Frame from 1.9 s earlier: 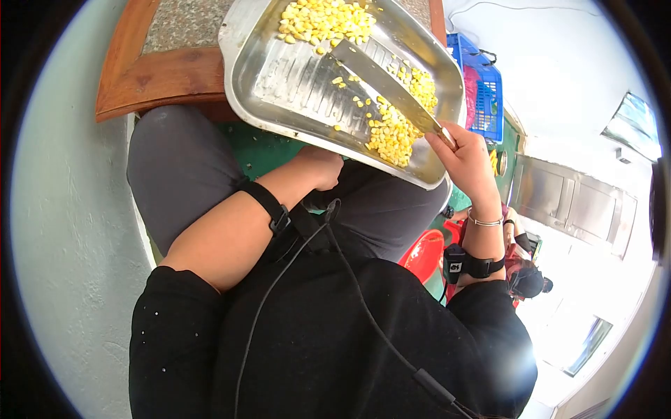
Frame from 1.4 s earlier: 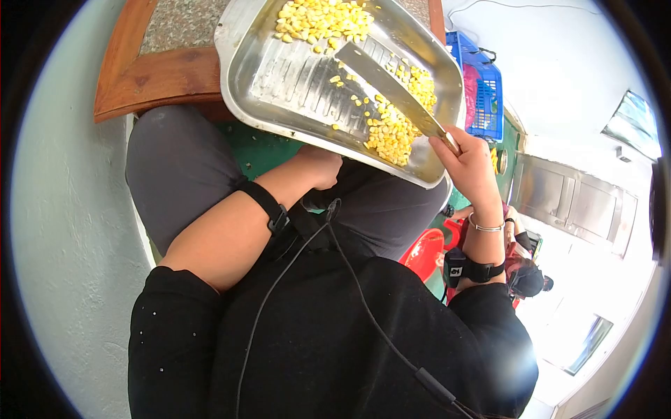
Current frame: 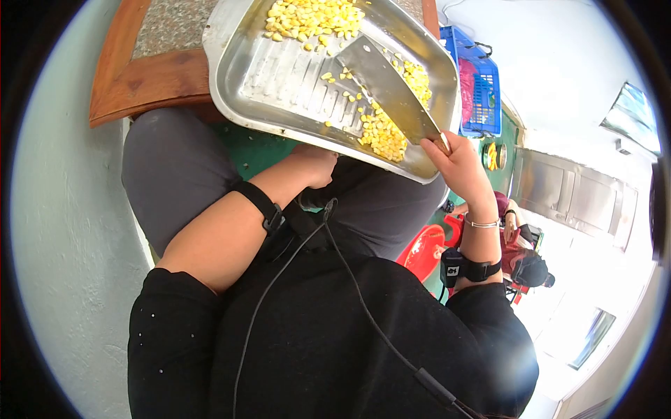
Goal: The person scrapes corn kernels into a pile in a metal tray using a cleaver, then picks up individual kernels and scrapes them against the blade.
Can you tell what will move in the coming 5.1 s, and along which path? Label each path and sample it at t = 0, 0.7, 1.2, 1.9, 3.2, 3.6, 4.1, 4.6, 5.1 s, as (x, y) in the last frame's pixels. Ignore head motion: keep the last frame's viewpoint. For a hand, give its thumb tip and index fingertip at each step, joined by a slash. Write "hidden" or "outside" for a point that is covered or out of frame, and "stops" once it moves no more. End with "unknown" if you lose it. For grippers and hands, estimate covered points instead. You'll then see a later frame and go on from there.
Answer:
steel cleaver: (394, 94) (392, 95) (390, 90) (377, 70) (387, 90) (382, 91) (380, 86) (379, 85) (368, 79)
right hand: (426, 144)/(436, 153) (421, 146)/(430, 153) (419, 140)/(428, 147) (435, 115)/(430, 95) (425, 134)/(427, 123) (423, 133)/(424, 118) (424, 125)/(424, 111) (424, 116)/(424, 106) (415, 114)/(417, 111)

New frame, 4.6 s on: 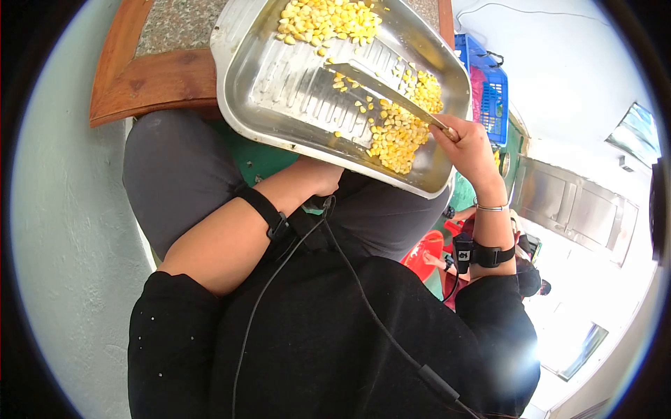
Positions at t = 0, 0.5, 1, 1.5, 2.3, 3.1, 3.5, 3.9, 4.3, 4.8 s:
steel cleaver: (392, 95) (382, 90) (460, 104) (522, 159) (510, 136) (505, 134) (506, 133) (506, 134) (506, 133) (530, 140)
left hand: (337, 181)/(341, 162) (334, 191)/(335, 176) (340, 216)/(338, 199) (403, 182)/(393, 163) (356, 82)/(355, 70) (424, 145)/(422, 132) (412, 149)/(413, 144) (359, 82)/(357, 69) (401, 114)/(398, 105) (486, 123)/(485, 115)
right hand: (435, 130)/(435, 119) (427, 129)/(429, 125) (463, 160)/(462, 157) (515, 172)/(500, 177) (500, 154)/(487, 158) (497, 150)/(485, 154) (497, 151)/(483, 154) (496, 153)/(483, 155) (494, 153)/(482, 155) (498, 180)/(484, 182)

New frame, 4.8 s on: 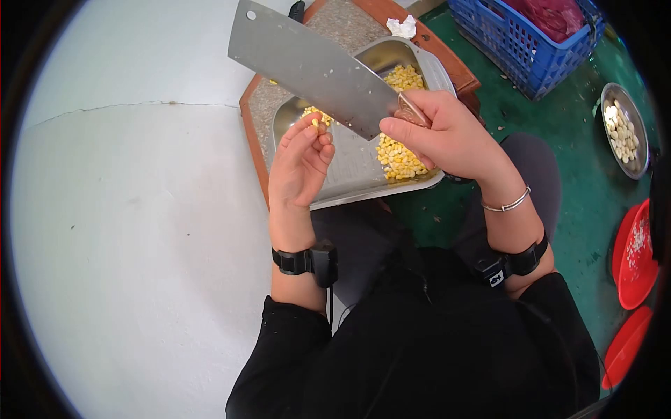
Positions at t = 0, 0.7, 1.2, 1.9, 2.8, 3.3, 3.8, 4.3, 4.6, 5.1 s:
steel cleaver: (322, 75) (305, 107) (302, 119) (297, 121) (343, 62) (354, 57) (354, 59) (348, 62) (324, 84) (327, 77)
yellow corn kernel: (316, 123) (317, 127) (319, 127) (333, 137) hidden hidden hidden hidden hidden hidden
left hand: (310, 128)/(316, 115) (310, 137)/(311, 124) (309, 133)/(315, 122) (322, 141)/(327, 132) (335, 129)/(334, 124) (334, 142)/(331, 128) (342, 156)/(339, 149) (336, 146)/(336, 141) (317, 128)/(321, 119) (341, 139)/(343, 126)
right hand: (387, 128)/(405, 138) (387, 150)/(398, 144) (387, 149)/(382, 136) (388, 154)/(384, 141) (400, 119)/(423, 125) (401, 110)/(423, 120) (404, 112)/(420, 119) (402, 120)/(419, 124) (394, 136)/(417, 136) (393, 132)/(434, 138)

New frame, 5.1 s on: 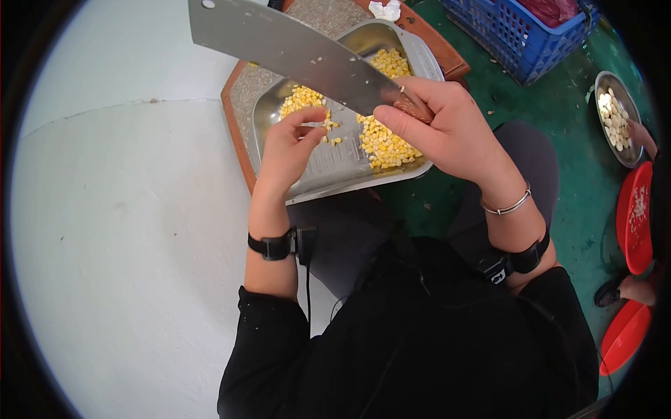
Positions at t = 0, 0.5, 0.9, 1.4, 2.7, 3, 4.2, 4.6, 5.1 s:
steel cleaver: (302, 56) (306, 58) (289, 75) (288, 91) (284, 95) (289, 85) (335, 43) (313, 55) (296, 77)
yellow corn kernel: hidden hidden hidden hidden hidden hidden hidden (307, 107) (286, 99)
left hand: (322, 127)/(323, 113) (332, 142)/(327, 136) (282, 115)/(284, 99) (279, 115)/(282, 103) (287, 120)/(294, 104) (291, 115)/(299, 99) (330, 147)/(327, 142) (306, 113)/(311, 103) (276, 111)/(282, 94)
right hand: (381, 116)/(429, 122) (386, 117)/(409, 118) (381, 126)/(406, 125) (377, 132)/(397, 128) (377, 137)/(390, 132) (379, 135)/(403, 132) (390, 103)/(410, 109) (381, 116)/(419, 120) (380, 129)/(404, 127)

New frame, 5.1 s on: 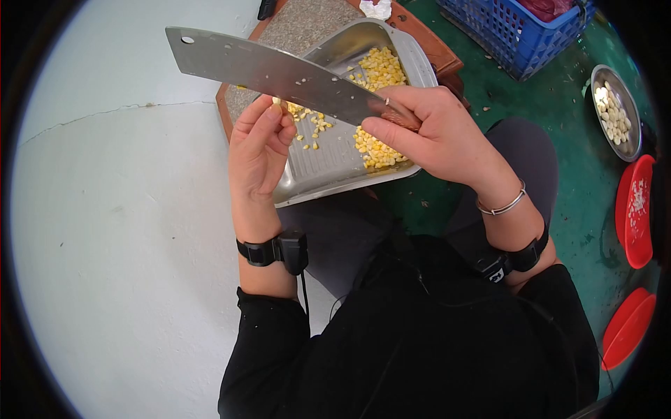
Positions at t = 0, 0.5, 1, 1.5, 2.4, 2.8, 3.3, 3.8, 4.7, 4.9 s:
steel cleaver: (285, 78) (282, 88) (279, 91) (278, 91) (308, 47) (303, 55) (298, 69) (283, 92) stops
yellow corn kernel: (277, 101) (284, 110) (296, 118) (299, 112) hidden hidden hidden hidden hidden hidden
yellow corn kernel: hidden hidden hidden hidden hidden hidden (304, 114) (290, 108) (302, 120) (318, 119)
left hand: (267, 112)/(273, 95) (274, 120)/(276, 102) (287, 125)/(289, 111) (292, 119)/(295, 107) (310, 138)/(309, 126) (321, 131)/(321, 123) (299, 117)/(303, 110) (279, 114)/(285, 105) (292, 127)/(298, 116) (311, 120)/(314, 106)
right hand: (373, 129)/(398, 126) (373, 134)/(393, 128) (370, 138)/(395, 132) (371, 133)/(389, 127) (381, 106)/(413, 111) (382, 110)/(400, 111) (379, 118)/(391, 113) (373, 133)/(388, 129) (374, 137)/(396, 132) (373, 135)/(397, 132)

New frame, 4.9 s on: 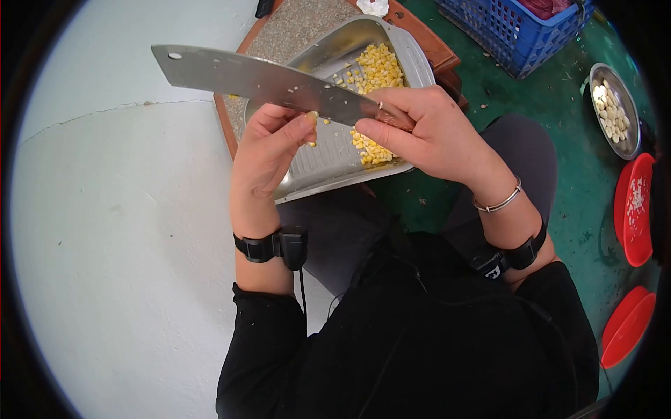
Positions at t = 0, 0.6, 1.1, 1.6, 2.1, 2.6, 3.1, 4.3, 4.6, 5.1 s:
steel cleaver: (276, 85) (299, 45) (275, 73) (279, 84) (278, 81) (281, 75) (298, 53) (305, 48) (303, 50) (285, 70)
yellow corn kernel: hidden hidden (284, 108) (279, 104) (274, 104) (287, 104) (335, 109) hidden hidden hidden
yellow corn kernel: hidden hidden hidden hidden hidden hidden hidden (313, 129) (320, 122) (274, 99)
left hand: (305, 116)/(308, 102) (311, 145)/(303, 140) (275, 112)/(280, 99) (266, 108)/(276, 98) (263, 106)/(272, 98) (277, 105)/(285, 100) (330, 116)/(335, 106) (312, 134)/(309, 127) (323, 125)/(320, 122) (272, 105)/(278, 94)
right hand: (366, 130)/(391, 127) (377, 107)/(392, 106) (367, 123)/(388, 118) (367, 128)/(386, 122) (367, 128)/(386, 122) (369, 128)/(396, 126) (371, 114)/(405, 117) (374, 108)/(394, 110) (372, 110)/(407, 113) (369, 122)/(397, 119)

